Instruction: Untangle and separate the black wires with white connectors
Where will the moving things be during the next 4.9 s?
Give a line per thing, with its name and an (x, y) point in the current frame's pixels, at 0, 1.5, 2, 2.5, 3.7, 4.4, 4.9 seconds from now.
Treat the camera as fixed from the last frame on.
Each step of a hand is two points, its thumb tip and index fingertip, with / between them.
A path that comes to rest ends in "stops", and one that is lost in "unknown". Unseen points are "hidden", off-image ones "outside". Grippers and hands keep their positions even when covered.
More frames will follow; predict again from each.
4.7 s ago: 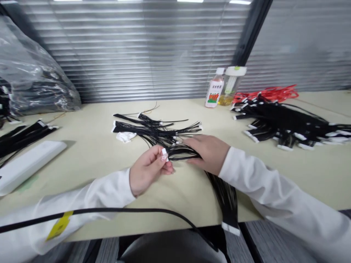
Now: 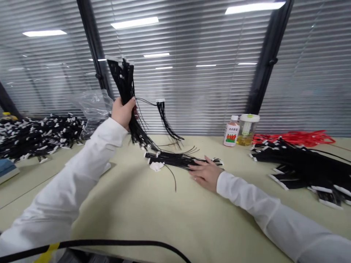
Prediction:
large bundle of black wires with white connectors: (128, 102) hidden (192, 156) (182, 153) stops
black wire harness with white connectors: (184, 161) hidden hidden (284, 119) (205, 183) stops
small heap of white connectors: (157, 167) hidden hidden (176, 156) (134, 150) stops

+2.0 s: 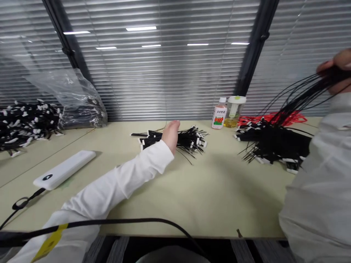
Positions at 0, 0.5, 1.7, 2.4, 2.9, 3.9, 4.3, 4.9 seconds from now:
large bundle of black wires with white connectors: (177, 139) (169, 137) stops
black wire harness with white connectors: hidden (266, 92) (187, 163) (190, 166) (189, 165) (182, 156) (182, 161) (184, 160)
small heap of white connectors: hidden (163, 140) (119, 138) stops
left hand: (177, 122)/(179, 121) (166, 144)/(165, 136) (155, 122)/(161, 129) (167, 154)/(162, 156) (163, 152)/(158, 155) (156, 147)/(152, 152) (156, 149)/(151, 154) (159, 156)/(157, 159)

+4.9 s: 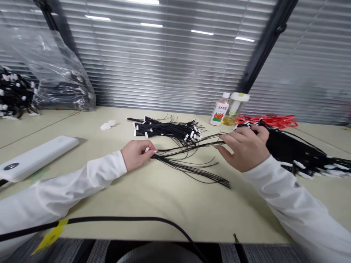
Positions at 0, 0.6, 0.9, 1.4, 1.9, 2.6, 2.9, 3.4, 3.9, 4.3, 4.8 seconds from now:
black wire harness with white connectors: (186, 158) (189, 155) (192, 156) (189, 155) (199, 156) (200, 154) (200, 167) (193, 183) (192, 167) (186, 152) (173, 153)
left hand: (156, 151)/(153, 154) (158, 150)/(155, 151) (179, 155)/(183, 147) (170, 131)/(168, 134) (185, 162)/(184, 155) (187, 161)/(183, 156) (184, 177)/(179, 175) (173, 251)/(168, 230) (169, 177)/(167, 181) (164, 142)/(164, 153) (159, 128)/(159, 141)
right hand: (219, 145)/(222, 141) (220, 145)/(221, 149) (219, 147)/(219, 150) (219, 149)/(222, 149) (221, 144)/(223, 145) (221, 144)/(219, 144) (223, 148)/(223, 148) (221, 161)/(216, 161) (215, 155)/(214, 152) (215, 148)/(213, 148) (210, 153)/(209, 154)

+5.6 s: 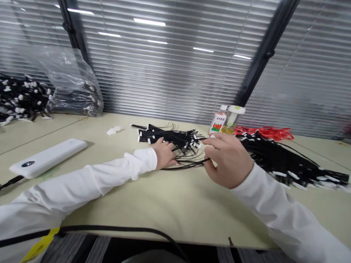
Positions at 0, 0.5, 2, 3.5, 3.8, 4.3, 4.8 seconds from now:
black wire harness with white connectors: (185, 161) (184, 162) (183, 184) (198, 199) (197, 186) (187, 186) (186, 178)
left hand: (179, 164)/(173, 158) (154, 173)/(153, 169) (172, 152)/(172, 169) (190, 187)/(172, 193) (188, 197)/(176, 200) (178, 159)/(175, 167) (171, 150)/(170, 160)
right hand: (210, 159)/(209, 159) (212, 148)/(211, 149) (176, 157)/(176, 161) (187, 149)/(186, 153) (194, 144)/(193, 150) (183, 154)/(182, 157) (186, 153)/(185, 152)

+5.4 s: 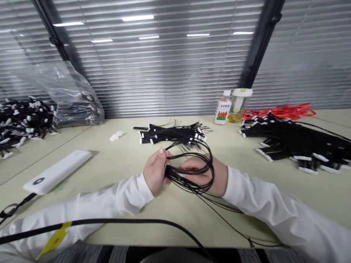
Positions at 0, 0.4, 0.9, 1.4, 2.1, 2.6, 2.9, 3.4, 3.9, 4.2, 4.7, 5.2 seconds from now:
black wire harness with white connectors: (191, 175) (196, 185) (188, 180) (193, 185) (194, 186) (193, 188) (193, 186) (191, 191) (190, 195) (193, 197) stops
left hand: (164, 148)/(171, 157) (173, 151)/(177, 164) (172, 151)/(174, 160) (172, 152)/(177, 162) (174, 152)/(178, 162) (175, 152)/(178, 164) (172, 151)/(173, 160) (169, 151)/(172, 162) (172, 155)/(173, 166) (174, 156)/(176, 168) stops

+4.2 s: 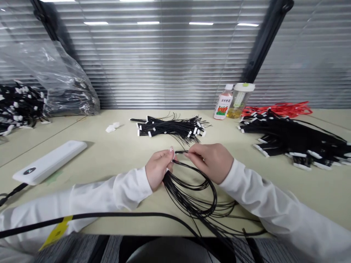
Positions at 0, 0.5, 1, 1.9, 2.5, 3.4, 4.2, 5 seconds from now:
black wire harness with white connectors: (193, 191) (194, 192) (194, 192) (193, 187) (192, 182) (191, 182) (194, 189) (194, 190)
left hand: (175, 149)/(176, 161) (176, 149)/(177, 162) (177, 148)/(178, 162) (172, 144)/(174, 158) (170, 144)/(172, 157) (170, 144)/(172, 157) (172, 148)/(174, 161) (174, 149)/(177, 163)
right hand: (188, 155)/(190, 157) (187, 157)/(190, 158) (188, 159)/(191, 161) (188, 170)/(193, 154) (179, 178)/(182, 184) (224, 124)/(216, 117) (190, 156)/(195, 164) (190, 155)/(195, 165)

